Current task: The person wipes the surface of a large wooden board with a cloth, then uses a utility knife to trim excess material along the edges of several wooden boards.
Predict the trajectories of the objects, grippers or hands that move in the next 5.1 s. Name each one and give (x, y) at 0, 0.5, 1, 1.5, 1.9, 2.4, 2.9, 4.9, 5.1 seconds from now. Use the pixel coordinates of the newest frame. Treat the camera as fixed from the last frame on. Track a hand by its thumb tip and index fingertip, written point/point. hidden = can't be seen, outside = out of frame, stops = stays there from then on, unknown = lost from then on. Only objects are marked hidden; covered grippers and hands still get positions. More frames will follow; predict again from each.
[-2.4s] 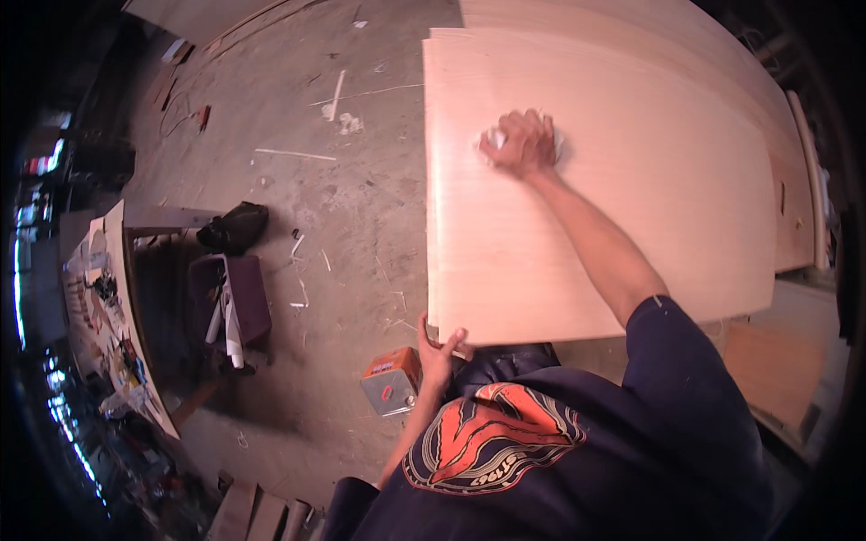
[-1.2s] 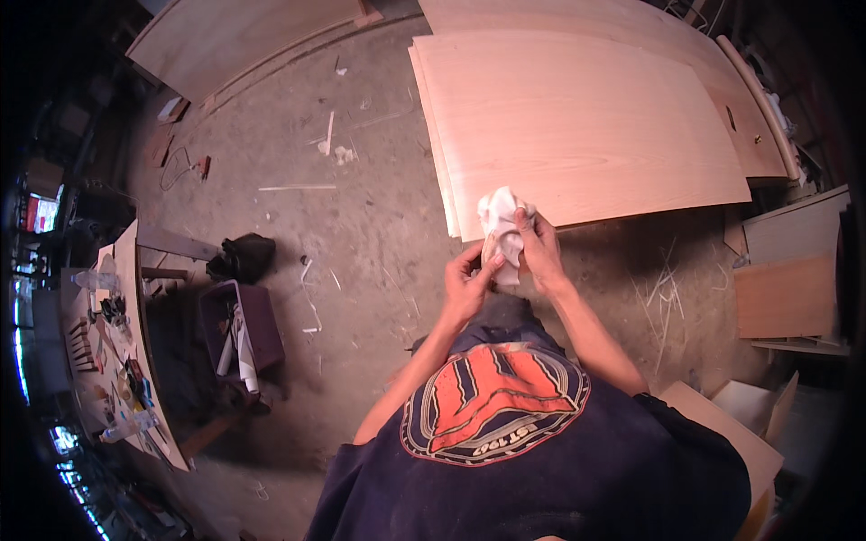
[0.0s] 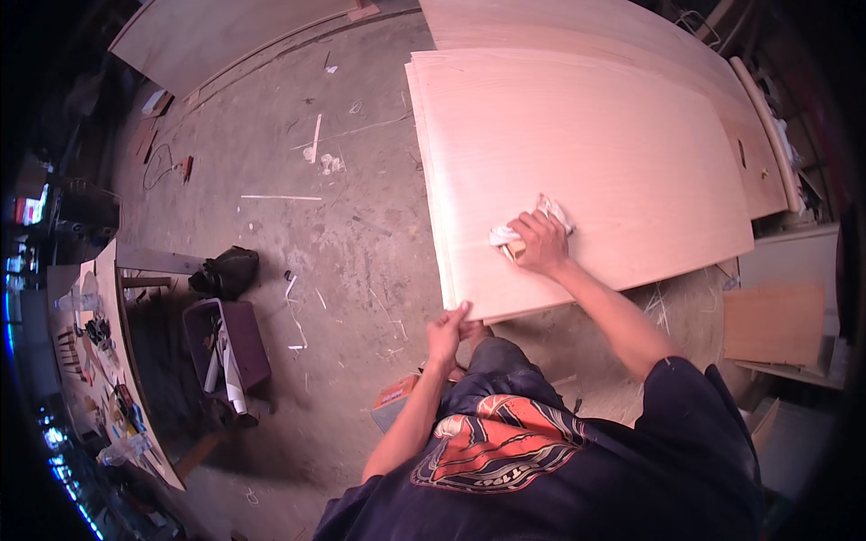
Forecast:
white cloth wad: (533, 229) (449, 75) (488, 212) (487, 208) (437, 63) (477, 285) (494, 259) (437, 56) (489, 159)
left hand: (465, 301)/(470, 313) (469, 336)/(479, 351) (466, 303)/(474, 313) (476, 310)/(481, 323) (475, 330)/(479, 337) (417, 292)/(454, 292) (472, 301)/(471, 303) (512, 278)/(465, 255) (487, 267)/(447, 245)
right hand: (514, 242)/(515, 227) (430, 86)/(429, 76) (457, 226)/(462, 207) (468, 225)/(465, 210) (419, 75)/(421, 63) (453, 302)/(452, 284) (477, 272)/(476, 252) (420, 63)/(421, 58) (464, 167)/(465, 154)

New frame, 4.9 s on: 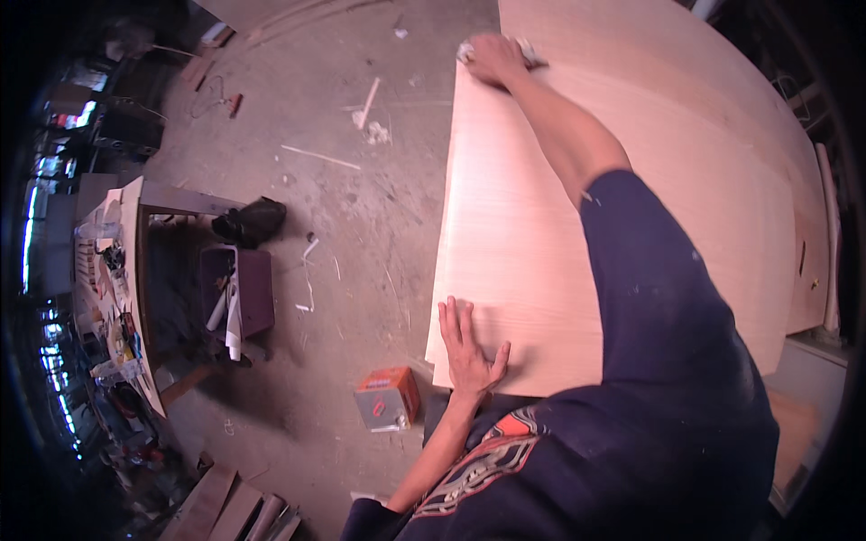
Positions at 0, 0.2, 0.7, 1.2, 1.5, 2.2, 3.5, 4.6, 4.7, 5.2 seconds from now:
white cloth wad: (497, 54) (526, 193) (560, 165) (584, 256) (565, 341) (614, 343) (651, 139) (670, 117) (663, 97) (681, 339)
left hand: (510, 338)/(467, 300) (486, 320)/(451, 285) (507, 329)/(458, 301) (503, 312)/(459, 284) (515, 306)/(486, 276) (512, 303)/(470, 274) (603, 349)/(576, 323) (635, 344)/(606, 321) (636, 343)/(607, 318) (659, 304)/(639, 280)
right hand: (474, 58)/(478, 52) (495, 196)/(501, 180) (532, 172)/(535, 150) (556, 257)/(559, 246) (542, 344)/(548, 330) (594, 347)/(595, 323) (622, 129)/(629, 121) (647, 105)/(652, 112) (642, 85)/(647, 88) (660, 335)/(664, 323)

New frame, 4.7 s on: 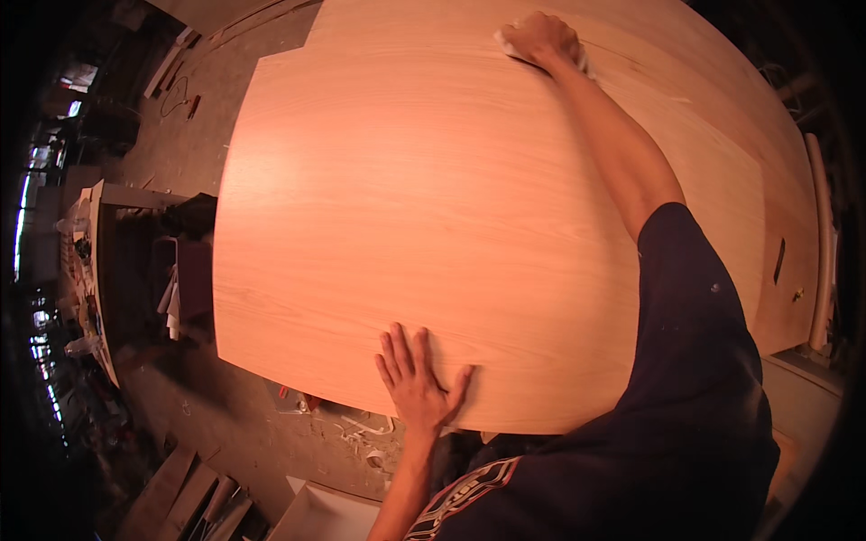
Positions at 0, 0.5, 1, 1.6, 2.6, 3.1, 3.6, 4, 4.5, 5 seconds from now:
white cloth wad: (541, 46) (555, 365) (649, 131) (629, 306) (677, 109) (644, 373) (698, 193) (706, 133) (666, 377) (717, 183)
left hand: (464, 361)/(413, 325) (497, 315)/(456, 280) (508, 369)/(473, 332) (504, 336)/(470, 302) (587, 399)/(565, 359) (623, 313)/(607, 289) (617, 372)/(591, 339) (619, 375)/(595, 340) (652, 334)/(636, 308) (659, 383)/(632, 347)
right hand: (502, 34)/(521, 40) (511, 355)/(526, 340) (623, 108)/(634, 109) (599, 296)/(609, 278) (656, 82)/(660, 85) (619, 365)/(626, 352) (681, 178)/(684, 175) (692, 109)/(695, 114) (644, 371)/(648, 358) (705, 169)/(706, 166)

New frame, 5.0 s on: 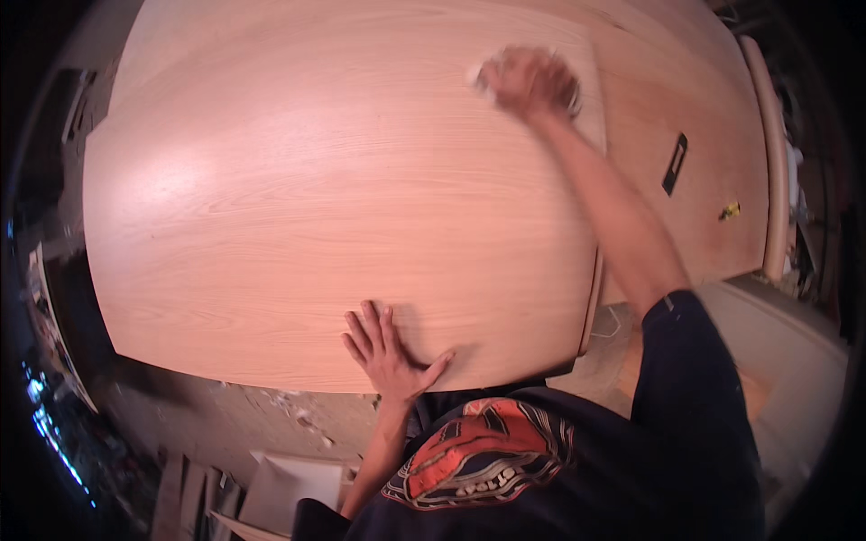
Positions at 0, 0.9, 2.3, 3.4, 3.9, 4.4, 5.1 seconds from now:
white cloth wad: (526, 81) (501, 321) (544, 360) (604, 202) (582, 361) (598, 208) (587, 228)
left hand: (447, 346)/(381, 306) (445, 281)/(419, 248) (508, 249)/(479, 212) (562, 297)/(540, 249) (545, 272)/(522, 230) (528, 323)/(501, 281) (519, 292)/(504, 255)
right hand: (491, 67)/(507, 64) (453, 322)/(464, 307) (527, 360)/(536, 352) (614, 193)/(606, 187) (573, 359)/(579, 354) (576, 195)/(581, 196) (561, 220)/(566, 215)

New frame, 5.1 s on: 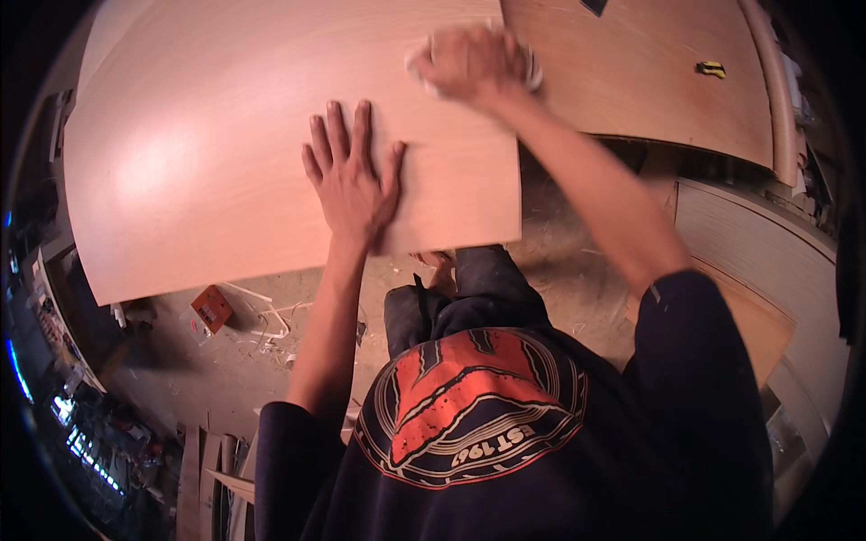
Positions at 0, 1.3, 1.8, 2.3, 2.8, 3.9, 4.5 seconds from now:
white cloth wad: (475, 62) (410, 221) (563, 225) (436, 239) (236, 259) (151, 289) (133, 283)
left hand: (397, 145)/(362, 104) (273, 233)/(247, 215) (276, 252)/(253, 228) (152, 240)/(136, 218) (139, 229)/(130, 201) (115, 236)/(114, 210) unknown
right hand: (428, 54)/(447, 56) (398, 216)/(412, 186) (561, 218)/(588, 221) (419, 228)/(452, 229) (228, 254)/(237, 242) (148, 284)/(144, 282) (128, 281)/(130, 272)

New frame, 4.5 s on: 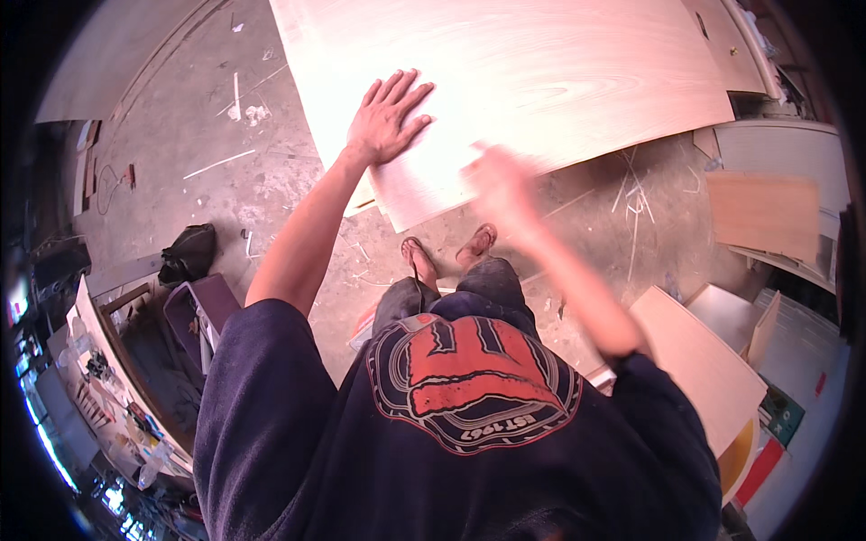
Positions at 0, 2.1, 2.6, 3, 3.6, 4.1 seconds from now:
white cloth wad: (490, 172) (645, 123) (705, 130) (731, 120) outside (683, 64)
right hand: (473, 172)/(477, 159) (638, 115)/(645, 101) (703, 128)/(709, 121) (723, 121)/(729, 116) outside (678, 72)/(669, 54)

